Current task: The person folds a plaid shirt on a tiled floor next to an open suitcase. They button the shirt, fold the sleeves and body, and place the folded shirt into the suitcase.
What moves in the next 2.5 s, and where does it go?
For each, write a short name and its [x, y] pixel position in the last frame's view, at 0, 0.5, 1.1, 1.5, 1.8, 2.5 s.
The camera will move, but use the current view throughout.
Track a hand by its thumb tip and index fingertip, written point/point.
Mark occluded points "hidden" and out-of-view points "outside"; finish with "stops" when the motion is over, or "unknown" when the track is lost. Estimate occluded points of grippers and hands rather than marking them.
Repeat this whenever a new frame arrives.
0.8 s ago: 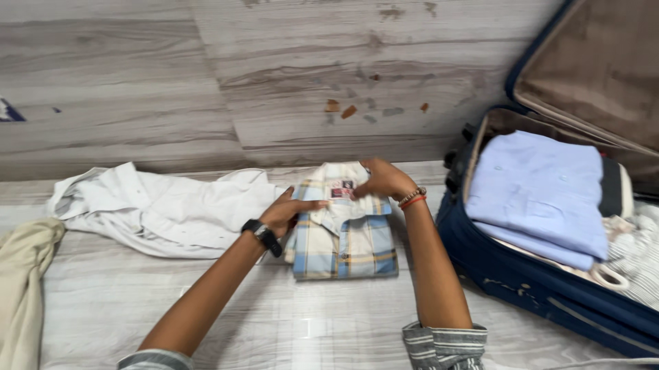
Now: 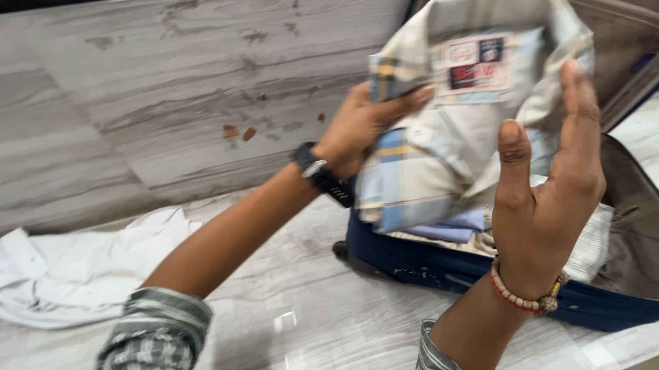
folded plaid shirt: [468, 123] [586, 208] [520, 194] hidden hidden hidden
white button-up shirt: [88, 269] [88, 269] [88, 269] [88, 269] [132, 258] [187, 266]
left hand: [422, 101]/[426, 103] [512, 202]/[532, 180] [360, 185]/[362, 177] [214, 250]/[199, 226] [208, 245]/[179, 232] [127, 239]/[119, 252]
right hand: [495, 121]/[569, 76] [513, 181]/[526, 188] [359, 135]/[373, 147] [216, 279]/[204, 242] [216, 282]/[219, 242] [270, 238]/[275, 234]

